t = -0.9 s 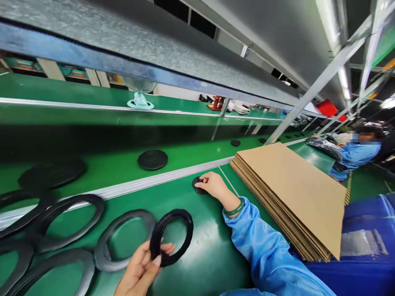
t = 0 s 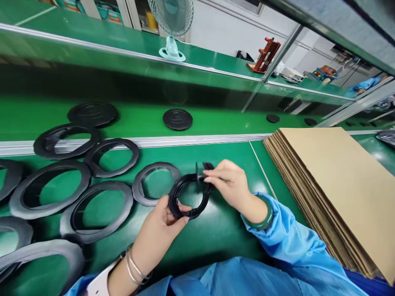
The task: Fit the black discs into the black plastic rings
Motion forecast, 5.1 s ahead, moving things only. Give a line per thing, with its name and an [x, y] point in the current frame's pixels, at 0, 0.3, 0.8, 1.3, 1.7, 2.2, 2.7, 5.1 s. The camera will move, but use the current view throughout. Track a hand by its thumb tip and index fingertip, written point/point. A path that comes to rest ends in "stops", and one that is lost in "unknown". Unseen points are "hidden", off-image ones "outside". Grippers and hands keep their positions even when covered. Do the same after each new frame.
black plastic disc: [202, 174] [186, 197] [185, 195] [186, 196] [186, 197] [186, 198] [186, 198] hidden
right hand: [206, 176]/[204, 172] [189, 200]/[186, 195] [192, 197]/[185, 195] [189, 200]/[188, 196] [189, 200]/[188, 197] [188, 200]/[185, 192] [188, 201]/[183, 192] [187, 182]/[183, 167]

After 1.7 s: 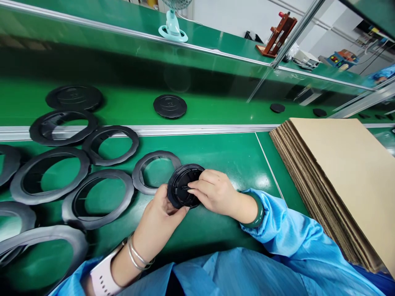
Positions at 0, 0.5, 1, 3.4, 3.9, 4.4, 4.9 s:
black plastic ring: [157, 172] [157, 172] [157, 172] hidden hidden hidden [188, 183]
black plastic disc: hidden hidden hidden hidden hidden [271, 104] [264, 108]
right hand: [191, 191]/[189, 187] [190, 191]/[186, 183] [190, 192]/[185, 183] [189, 173]/[184, 158] [190, 173]/[185, 157] [239, 119]/[245, 114] [254, 110]/[259, 109]

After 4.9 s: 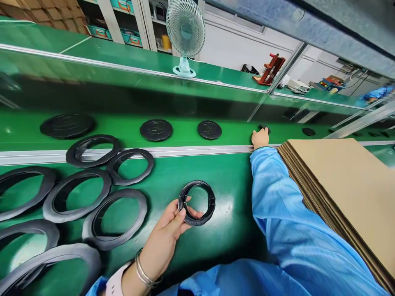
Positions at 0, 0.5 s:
black plastic ring: [197, 202] [195, 218]
black plastic disc: [264, 130] [231, 167]
left hand: [185, 208]/[188, 202] [184, 207]/[191, 211]
right hand: [254, 131]/[259, 130] [223, 163]/[227, 166]

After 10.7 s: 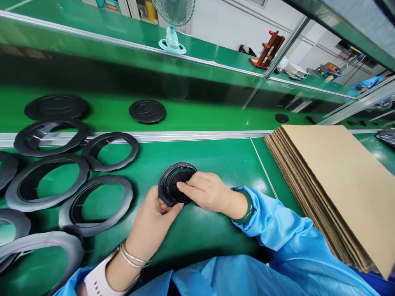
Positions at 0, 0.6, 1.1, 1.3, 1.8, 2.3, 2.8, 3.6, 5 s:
left hand: [185, 202]/[171, 192] [185, 203]/[171, 192] [185, 203]/[170, 193] [185, 203]/[171, 193] [186, 204]/[173, 193] [187, 206]/[170, 198] [187, 207]/[172, 188] [176, 200]/[170, 187] unknown
right hand: [188, 189]/[180, 186] [185, 189]/[179, 187] [187, 189]/[181, 188] [187, 189]/[180, 188] [185, 189]/[181, 188] [186, 192]/[177, 182] [187, 177]/[189, 174] [187, 181]/[190, 164] [212, 113]/[217, 106]

